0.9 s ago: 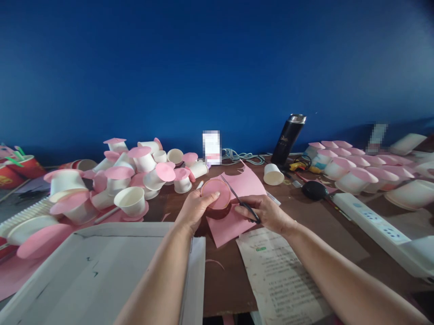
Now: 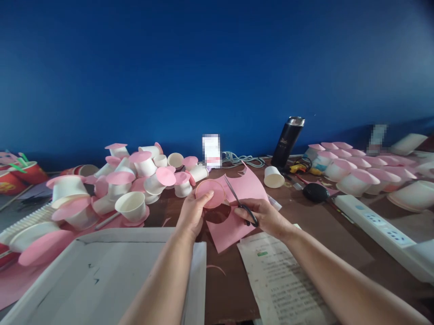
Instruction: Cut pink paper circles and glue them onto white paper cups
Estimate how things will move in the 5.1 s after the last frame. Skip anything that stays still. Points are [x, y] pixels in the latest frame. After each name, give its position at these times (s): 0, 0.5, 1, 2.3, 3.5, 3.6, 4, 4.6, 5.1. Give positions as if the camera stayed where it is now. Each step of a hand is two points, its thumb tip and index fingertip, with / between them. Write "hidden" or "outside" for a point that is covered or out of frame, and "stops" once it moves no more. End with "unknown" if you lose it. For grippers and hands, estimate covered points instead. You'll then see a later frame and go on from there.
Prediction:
black-handled scissors: [242, 206] [240, 208] [242, 215] [250, 195] [244, 197] [243, 198] [240, 206] stops
pink paper sheet: [241, 201] [241, 200] [243, 196] [257, 185] [259, 187] stops
right hand: [235, 209]/[229, 206] [233, 211]/[229, 209] [231, 219]/[230, 215] [242, 197]/[243, 190] [239, 205]/[237, 201] [239, 205]/[237, 203] [233, 209]/[234, 211] stops

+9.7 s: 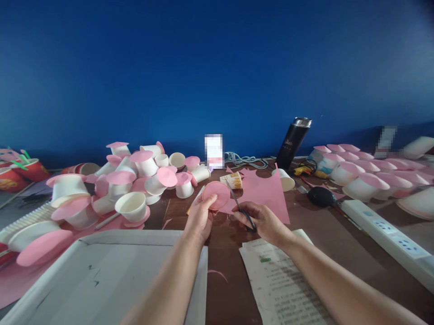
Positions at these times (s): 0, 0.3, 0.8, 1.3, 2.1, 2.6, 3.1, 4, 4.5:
left hand: [218, 194]/[217, 189] [219, 193]/[217, 189] [219, 194]/[217, 189] [219, 193]/[217, 189] [219, 193]/[218, 190] [219, 194]/[217, 189] [220, 193]/[218, 189] [220, 194]/[218, 190] [211, 189]/[207, 186]

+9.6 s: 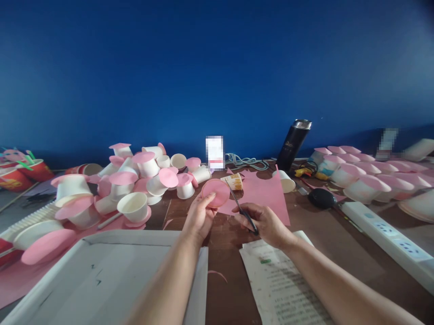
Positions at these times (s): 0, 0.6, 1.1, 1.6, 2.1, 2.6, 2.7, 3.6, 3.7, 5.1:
right hand: [235, 215]/[233, 213] [236, 215]/[235, 213] [238, 214]/[236, 211] [240, 213]/[251, 214] [240, 217]/[249, 217] [239, 211]/[240, 205] [239, 210]/[238, 206] [240, 216]/[237, 213] [239, 217]/[237, 213] [240, 216]/[250, 215]

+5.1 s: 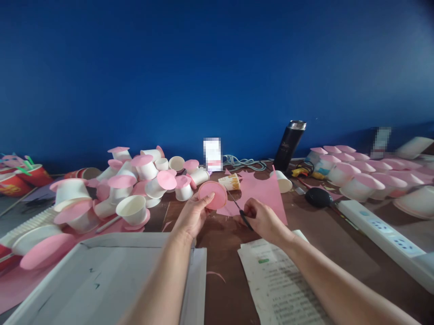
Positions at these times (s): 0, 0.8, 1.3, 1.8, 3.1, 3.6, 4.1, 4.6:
black-handled scissors: [241, 213] [239, 215] [239, 217] [243, 217] [235, 223] [243, 213] stops
pink paper circle: [212, 195] [210, 192] [216, 198] hidden [225, 207] [216, 200] [225, 214] [224, 210]
right hand: [238, 216]/[247, 216] [237, 220]/[247, 219] [238, 219]/[245, 218] [240, 218]/[252, 220] [240, 229]/[243, 226] [246, 215]/[247, 211] [246, 213]/[246, 208] [247, 212]/[246, 206]

